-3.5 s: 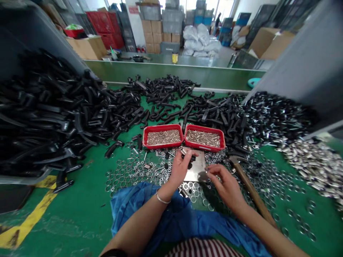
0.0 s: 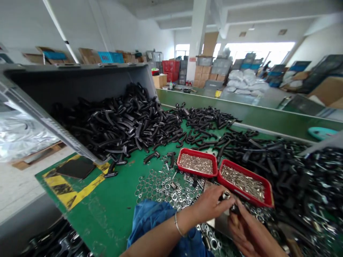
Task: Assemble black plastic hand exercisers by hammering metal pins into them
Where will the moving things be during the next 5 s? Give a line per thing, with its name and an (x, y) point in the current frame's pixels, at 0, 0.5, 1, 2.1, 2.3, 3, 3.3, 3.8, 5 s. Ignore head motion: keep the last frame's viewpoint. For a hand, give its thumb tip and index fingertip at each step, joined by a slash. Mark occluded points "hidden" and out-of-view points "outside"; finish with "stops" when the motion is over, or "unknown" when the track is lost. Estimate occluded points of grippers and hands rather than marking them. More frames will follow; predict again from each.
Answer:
wooden-handled claw hammer: outside outside outside outside outside outside outside outside (274, 233)
black T-ended exerciser handle: (227, 201) (212, 199) (224, 226) (228, 218) (224, 209) (213, 206) (213, 206) (217, 210) (225, 233)
small metal spring: (226, 195) (215, 196) (223, 217) (231, 209) (230, 208) (230, 210) (230, 210) (229, 210) (243, 231)
left hand: (233, 200)/(231, 198) (223, 212)/(219, 205) (238, 230)/(234, 224) (239, 215)/(235, 214) (233, 218)/(227, 211) (232, 175)/(231, 177) (234, 173)/(236, 173) (224, 201)/(222, 202) outside/(234, 215)

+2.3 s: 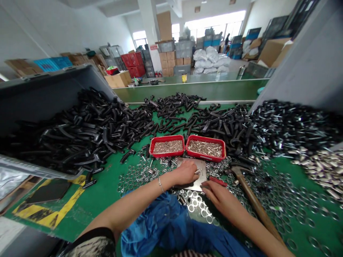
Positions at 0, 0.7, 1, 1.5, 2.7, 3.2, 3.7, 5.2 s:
wooden-handled claw hammer: (254, 202) (253, 192) (257, 191) (225, 183) (187, 169) stops
black T-ended exerciser handle: (194, 173) (185, 175) (185, 175) (189, 177) (189, 188) (193, 185) (189, 189) (191, 199)
black hooked exerciser handle: hidden hidden hidden hidden hidden hidden (169, 156) (190, 201)
small metal spring: (198, 171) (198, 173) (198, 173) (197, 172) (204, 183) (205, 183) (199, 175) hidden
left hand: (198, 177)/(194, 174) (197, 146)/(197, 148) (194, 143)/(197, 143) (191, 167)/(190, 169) (194, 206)/(190, 173) (145, 131)/(148, 127) (174, 149)/(176, 150) (200, 212)/(191, 188)
right hand: (205, 190)/(203, 188) (247, 189)/(249, 182) (252, 193)/(253, 190) (222, 183)/(222, 179) (199, 184)/(197, 180) (199, 185)/(198, 176) (195, 170)/(191, 176) (191, 190)/(191, 197)

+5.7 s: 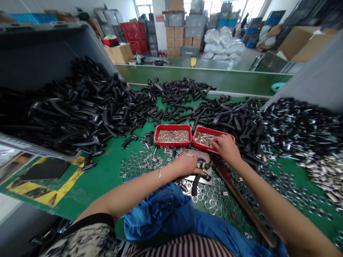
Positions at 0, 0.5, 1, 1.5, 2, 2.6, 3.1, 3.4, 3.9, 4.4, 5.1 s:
wooden-handled claw hammer: (239, 198) (239, 198) (239, 198) (239, 198) (232, 187) (241, 186) (236, 185) (231, 189) (262, 190) (253, 185) (253, 185)
red-handled screwdriver: (228, 175) (228, 175) (228, 175) (228, 175) (228, 175) (228, 175) (228, 175) (228, 175) (228, 175) (226, 157) (201, 161)
black T-ended exerciser handle: (199, 171) (188, 171) (188, 171) (187, 172) (194, 171) (197, 173) (195, 173) (195, 175) (191, 174) (189, 173) (188, 170)
black hooked exerciser handle: (197, 178) (197, 178) (197, 178) (196, 178) (196, 178) (201, 167) (200, 167) (199, 168) (203, 174) (201, 173) (197, 170)
left hand: (204, 173)/(193, 160) (204, 140)/(203, 141) unknown
right hand: (212, 142)/(211, 144) (212, 139)/(212, 140) (213, 151)/(210, 151) (206, 159)/(206, 161) (224, 177)/(230, 175) (229, 175)/(234, 176) (223, 176)/(223, 173) (217, 178)/(220, 177) (239, 174)/(242, 173) (217, 158)/(219, 158) (195, 160)/(197, 159)

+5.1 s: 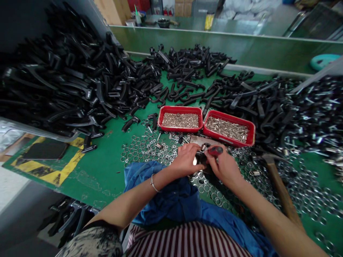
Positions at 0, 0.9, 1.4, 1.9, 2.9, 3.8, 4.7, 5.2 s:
wooden-handled claw hammer: (282, 191) (282, 191) (282, 191) (282, 191) (282, 191) (282, 191) (271, 196) (265, 200)
red-handled screwdriver: (214, 152) (220, 152) (244, 142) (240, 169) stops
black T-ended exerciser handle: (196, 160) (197, 161) (197, 161) (197, 165) stops
black hooked exerciser handle: (207, 161) (209, 164) (211, 165) (211, 165) (212, 165) (208, 166) (211, 168) (211, 168)
left hand: (206, 167)/(202, 152) (206, 167)/(202, 152) (206, 168)/(203, 151) (172, 120)/(173, 121) (205, 154)/(201, 154) (191, 145)/(193, 144) (173, 120)/(173, 121) (176, 116)/(176, 117)
right hand: (206, 151)/(209, 150) (213, 151)/(214, 150) (245, 141)/(233, 143) (218, 133)/(215, 134) (192, 114)/(191, 115) (207, 160)/(205, 158) unknown

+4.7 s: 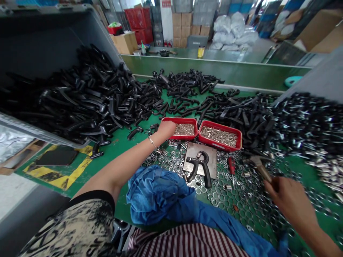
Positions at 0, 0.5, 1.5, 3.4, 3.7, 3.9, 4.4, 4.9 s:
wooden-handled claw hammer: (248, 180) (240, 181) (238, 180) hidden (228, 189) (230, 189) (227, 186) hidden
black T-ended exerciser handle: (193, 169) (193, 169) (193, 168) (107, 169) (101, 174) stops
black hooked exerciser handle: (206, 170) (206, 170) (206, 169) (121, 166) (113, 169) stops
black T-ended exerciser handle: (135, 132) (135, 132) (135, 132) (135, 132) (135, 132) (137, 129) (148, 145) (156, 149)
left hand: (172, 128)/(172, 129) (175, 125)/(175, 125) (201, 149)/(200, 150) (112, 162)/(116, 159) (126, 141)/(126, 138) (137, 131)/(136, 130) (148, 148)/(150, 148) (151, 150)/(156, 146)

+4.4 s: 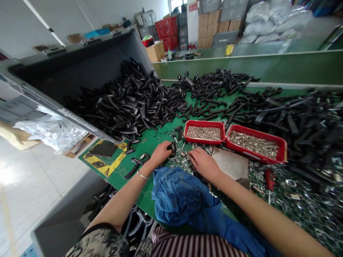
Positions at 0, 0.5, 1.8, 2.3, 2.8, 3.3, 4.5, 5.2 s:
wooden-handled claw hammer: (265, 207) hidden hidden hidden hidden hidden hidden (315, 246)
black T-ended exerciser handle: (171, 147) (179, 151) (167, 149) (197, 159) (205, 166) (212, 167) (223, 176) (229, 162)
small metal spring: hidden hidden (191, 149) (214, 154) (223, 165) (238, 164) (236, 165) (226, 152)
left hand: (172, 150)/(174, 150) (175, 152)/(179, 149) (176, 147)/(176, 144) (211, 159)/(210, 155) (220, 167)/(218, 164) (218, 173)/(221, 163) (232, 162)/(235, 165) (236, 155)/(236, 158)
right hand: (191, 159)/(189, 158) (187, 152)/(188, 150) (191, 151)/(189, 149) (216, 155)/(215, 153) (227, 162)/(226, 166) (237, 167)/(238, 162) (241, 170)/(239, 167) (241, 198)/(241, 198)

